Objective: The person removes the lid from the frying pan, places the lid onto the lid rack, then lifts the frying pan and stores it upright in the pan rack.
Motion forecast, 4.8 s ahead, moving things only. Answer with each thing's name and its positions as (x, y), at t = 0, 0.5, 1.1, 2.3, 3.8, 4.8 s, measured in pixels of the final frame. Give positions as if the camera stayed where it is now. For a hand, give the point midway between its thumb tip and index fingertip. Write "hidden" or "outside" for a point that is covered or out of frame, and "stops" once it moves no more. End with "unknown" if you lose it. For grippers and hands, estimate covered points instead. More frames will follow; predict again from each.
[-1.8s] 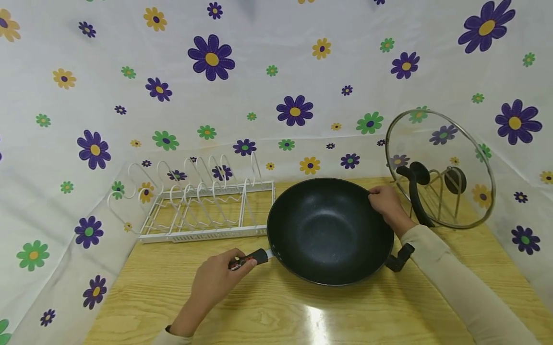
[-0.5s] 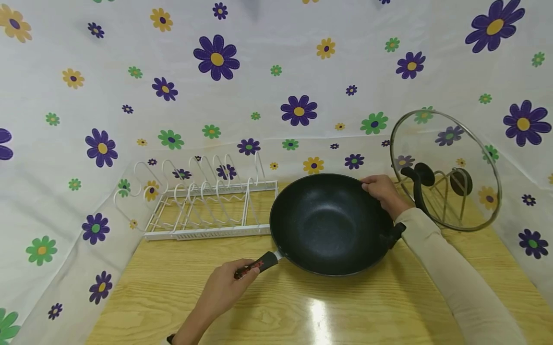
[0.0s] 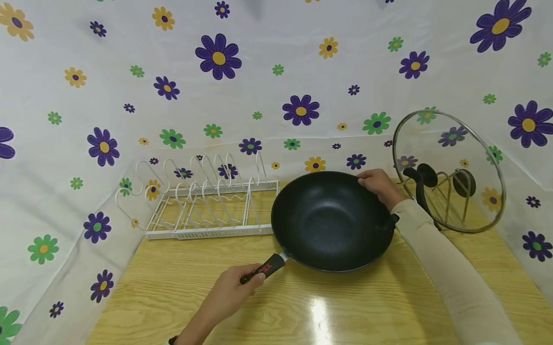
left hand: (258, 264) (266, 269) (279, 281) (312, 297) (316, 282) (334, 271)
right hand: (345, 178) (342, 175) (335, 172) (319, 169) (321, 182) (352, 297)

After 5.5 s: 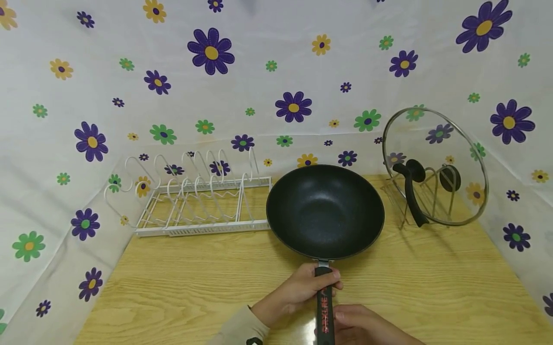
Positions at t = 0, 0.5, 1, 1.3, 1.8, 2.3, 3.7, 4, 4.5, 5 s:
black frying pan: (325, 214) (324, 214) (324, 214) (325, 214) (325, 213) (325, 214) (326, 210) (327, 204) (325, 196) (320, 186)
right hand: (316, 303) (304, 297) (309, 291) (315, 293) (316, 295) (316, 295) (319, 295) (321, 294) (320, 288) (316, 284)

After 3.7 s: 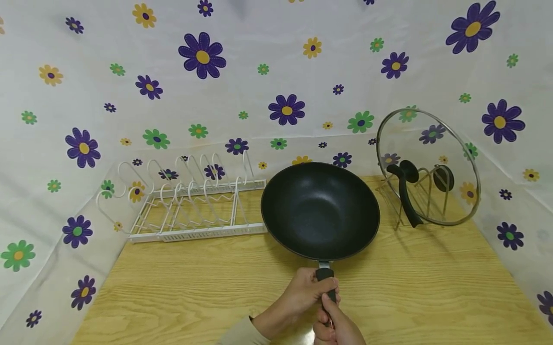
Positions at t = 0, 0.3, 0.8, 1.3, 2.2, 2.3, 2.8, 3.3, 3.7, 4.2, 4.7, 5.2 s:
black frying pan: (321, 213) (322, 207) (319, 198) (313, 189) (298, 171) (296, 169) (282, 157) (264, 148) (248, 143) (230, 133) (216, 122) (205, 118)
left hand: (325, 279) (327, 276) (326, 270) (322, 264) (310, 250) (308, 248) (297, 244) (281, 238) (269, 235) (256, 226) (244, 219) (237, 215)
right hand: (314, 299) (315, 298) (314, 292) (310, 288) (302, 277) (300, 275) (290, 271) (276, 267) (268, 262) (255, 254) (247, 245) (237, 241)

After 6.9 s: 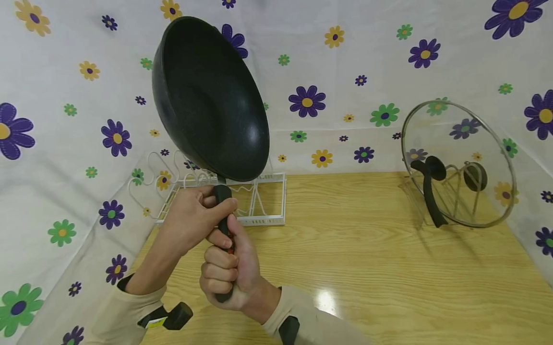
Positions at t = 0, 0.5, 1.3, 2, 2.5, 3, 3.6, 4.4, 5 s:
black frying pan: (210, 105) (207, 112) (206, 111) (215, 119) (220, 122) (224, 126) (228, 130) (232, 133) (233, 136)

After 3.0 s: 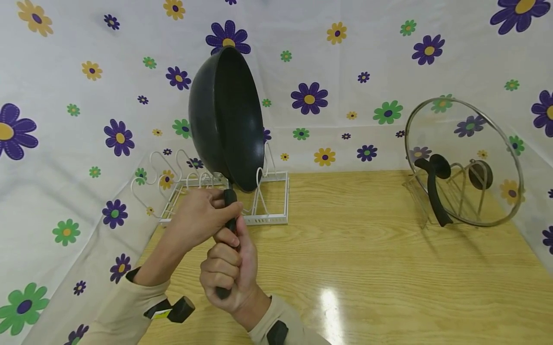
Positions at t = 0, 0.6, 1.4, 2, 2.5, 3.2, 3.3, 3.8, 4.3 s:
black frying pan: (226, 125) (230, 129) (234, 132) (236, 134) (237, 135) (239, 137) (240, 138) (241, 141) (242, 144)

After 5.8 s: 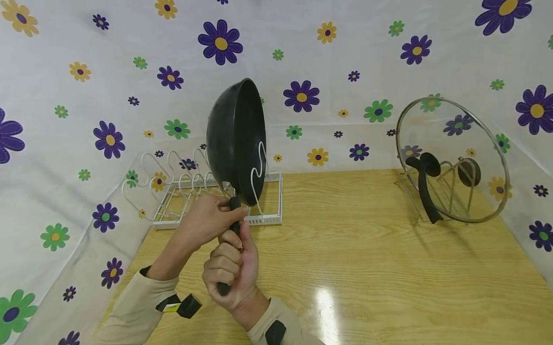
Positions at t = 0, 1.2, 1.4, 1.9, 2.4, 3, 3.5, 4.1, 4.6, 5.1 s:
black frying pan: (237, 146) (238, 150) (238, 150) (239, 150) (240, 152) (240, 154) stops
left hand: (229, 213) (230, 213) (232, 214) (233, 215) (232, 215) (233, 216) (234, 217) (235, 219) stops

